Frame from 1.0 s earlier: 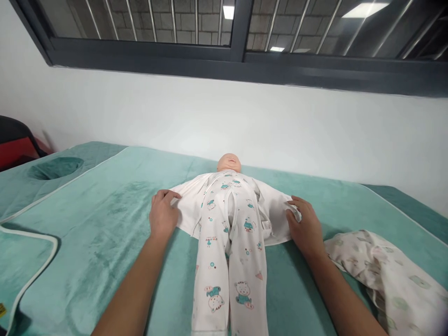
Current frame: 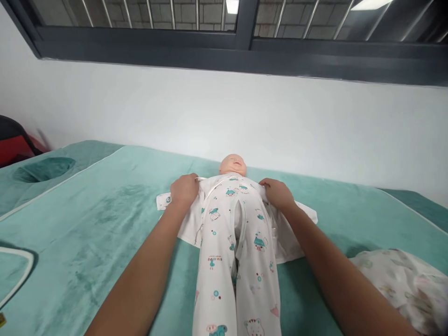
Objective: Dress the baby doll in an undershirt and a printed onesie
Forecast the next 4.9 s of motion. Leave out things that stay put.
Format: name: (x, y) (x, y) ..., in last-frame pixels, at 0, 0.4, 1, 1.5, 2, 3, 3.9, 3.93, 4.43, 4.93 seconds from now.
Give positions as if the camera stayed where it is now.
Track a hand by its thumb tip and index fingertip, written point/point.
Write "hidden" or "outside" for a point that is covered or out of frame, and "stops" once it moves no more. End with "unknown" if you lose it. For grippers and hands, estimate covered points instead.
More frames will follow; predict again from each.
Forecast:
baby doll: (234, 185) (229, 188) (228, 197) (232, 198) (247, 196) (236, 190) (228, 189) (227, 189) (213, 184) (220, 192)
white baby shirt with teal print: (279, 226) (191, 218) (181, 219) (182, 224) (192, 231) (202, 228) (312, 233) (313, 233) (302, 234) (307, 246)
left hand: (195, 180)/(198, 181) (196, 181)/(196, 188) (193, 182)/(195, 190) (193, 180)/(194, 187) (184, 191)/(188, 196) (179, 200)/(181, 187) (265, 202)/(263, 197) (264, 201)/(263, 196) (247, 187)/(249, 180) (262, 197)/(261, 190)
right hand: (266, 187)/(258, 188) (233, 175)/(224, 174) (202, 195)/(200, 192) (201, 194)/(195, 188) (220, 184)/(221, 180) (268, 202)/(261, 189) (285, 198)/(278, 193) (286, 198)/(278, 194) (297, 202)/(289, 196) unknown

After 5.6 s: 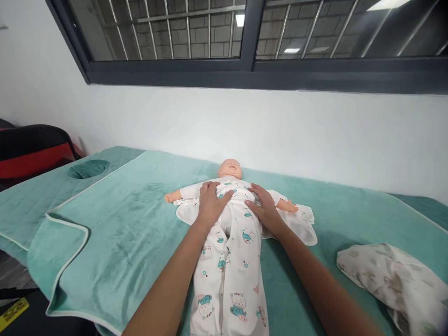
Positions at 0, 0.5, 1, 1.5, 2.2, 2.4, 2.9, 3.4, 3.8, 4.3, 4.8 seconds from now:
white baby pants with teal animal print: (230, 250) (226, 261) (227, 270) (226, 275) (228, 288) (226, 289) (228, 267) (225, 286) (226, 292) (233, 313) outside
left hand: (230, 192)/(221, 185) (224, 193)/(219, 206) (215, 197)/(209, 214) (213, 202)/(206, 221) (212, 225)/(206, 235) (210, 262)/(210, 239) (207, 240)/(204, 242) (212, 287)/(206, 267) (207, 319)/(205, 264) (195, 331)/(214, 286) (204, 326)/(223, 258)
right hand: (246, 201)/(246, 191) (247, 202)/(253, 204) (247, 208)/(258, 216) (248, 238)/(250, 222) (249, 243)/(253, 242) (249, 269)/(247, 242) (253, 242)/(255, 242) (241, 309)/(244, 278) outside/(246, 284) (253, 331)/(251, 314) outside/(231, 308)

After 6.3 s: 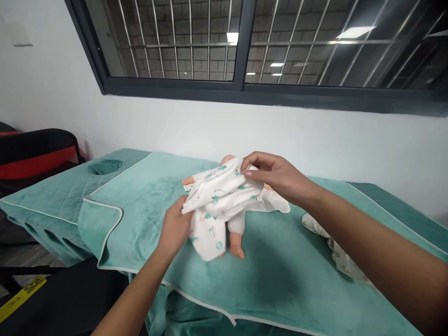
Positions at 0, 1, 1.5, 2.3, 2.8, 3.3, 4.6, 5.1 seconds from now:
baby doll: (230, 162) (229, 187) (230, 178) (171, 169) stops
white baby shirt with teal print: (266, 201) (266, 201) (266, 201) (266, 201) (239, 199) (233, 183) hidden hidden
white baby pants with teal animal print: (218, 201) (191, 225) (191, 225) (191, 225) (205, 228) (235, 193) (25, 317) hidden
left hand: (198, 204)/(201, 202) (221, 207)/(213, 200) (223, 178)/(225, 185) (160, 169)/(164, 180) (199, 221)/(214, 213) (219, 182)/(222, 181) (67, 322)/(38, 323) unknown
right hand: (246, 173)/(244, 172) (231, 171)/(238, 167) (231, 162)/(227, 167) (188, 156)/(189, 159) (232, 186)/(236, 186) (244, 197)/(245, 185) (243, 242)/(235, 236) (312, 239)/(308, 234)

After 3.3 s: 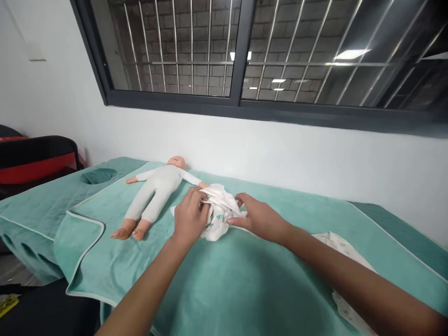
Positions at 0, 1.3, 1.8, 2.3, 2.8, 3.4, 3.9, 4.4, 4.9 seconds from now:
white baby pants with teal animal print: (216, 218) outside hidden hidden hidden hidden hidden hidden (52, 312)
cream baby shirt with pale print: (343, 254) (343, 254) (343, 254) (370, 272) (341, 249) (268, 236) (257, 234) (257, 239) (276, 218)
left hand: (204, 202)/(207, 201) outside unknown
right hand: (229, 221)/(234, 205) (227, 273)/(221, 263) (306, 275)/(302, 266) (363, 274)/(366, 270) (342, 241)/(339, 233) (294, 231)/(289, 216) (291, 254)/(289, 246) (276, 236)/(276, 246) (332, 200)/(315, 197)

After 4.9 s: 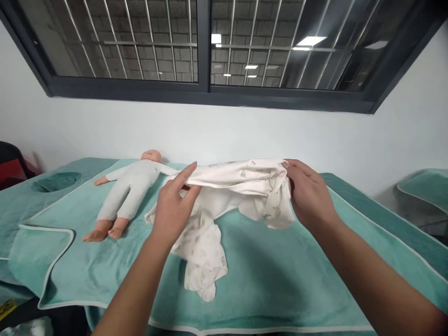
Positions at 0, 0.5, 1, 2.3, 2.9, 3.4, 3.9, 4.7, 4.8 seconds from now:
cream baby shirt with pale print: (234, 185) (200, 199) (155, 195) (222, 224) (214, 228) (210, 220) (212, 207) stops
cream baby pants with pale print: (203, 257) (196, 255) (304, 237) (313, 239) stops
left hand: (199, 183)/(196, 165) (175, 174)/(179, 160) (197, 169)/(184, 148) (153, 200)/(166, 192) (171, 188)/(171, 190) (202, 204)/(200, 198) (203, 193)/(200, 187) (221, 235)/(224, 217) (222, 236)/(224, 219)
right hand: (282, 165)/(272, 166) (190, 271)/(189, 243) (298, 234)/(294, 227) (271, 198)/(254, 191) (248, 192)/(243, 191) (213, 206)/(219, 196) (216, 195)/(220, 186) (249, 227)/(243, 222) (251, 224)/(246, 224)

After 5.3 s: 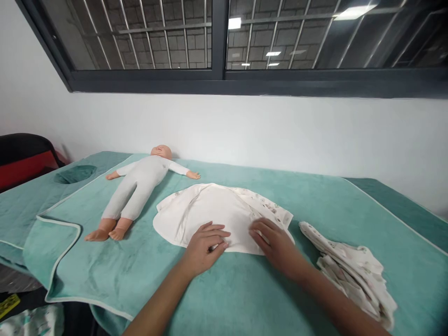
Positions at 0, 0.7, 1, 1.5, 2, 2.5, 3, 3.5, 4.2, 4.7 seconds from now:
left hand: (226, 244)/(229, 250) (162, 204)/(160, 201) (159, 193)/(162, 195) (191, 224)/(191, 214) (179, 245)/(188, 248) (177, 244)/(185, 250) (175, 246)/(183, 252) stops
right hand: (250, 232)/(247, 232) (217, 202)/(225, 191) (217, 202)/(225, 191) (209, 209)/(212, 196) (193, 211)/(197, 197) (184, 239)/(181, 218) (189, 220)/(194, 204) (194, 200)/(201, 190) (216, 197)/(220, 188) (218, 198)/(223, 189)

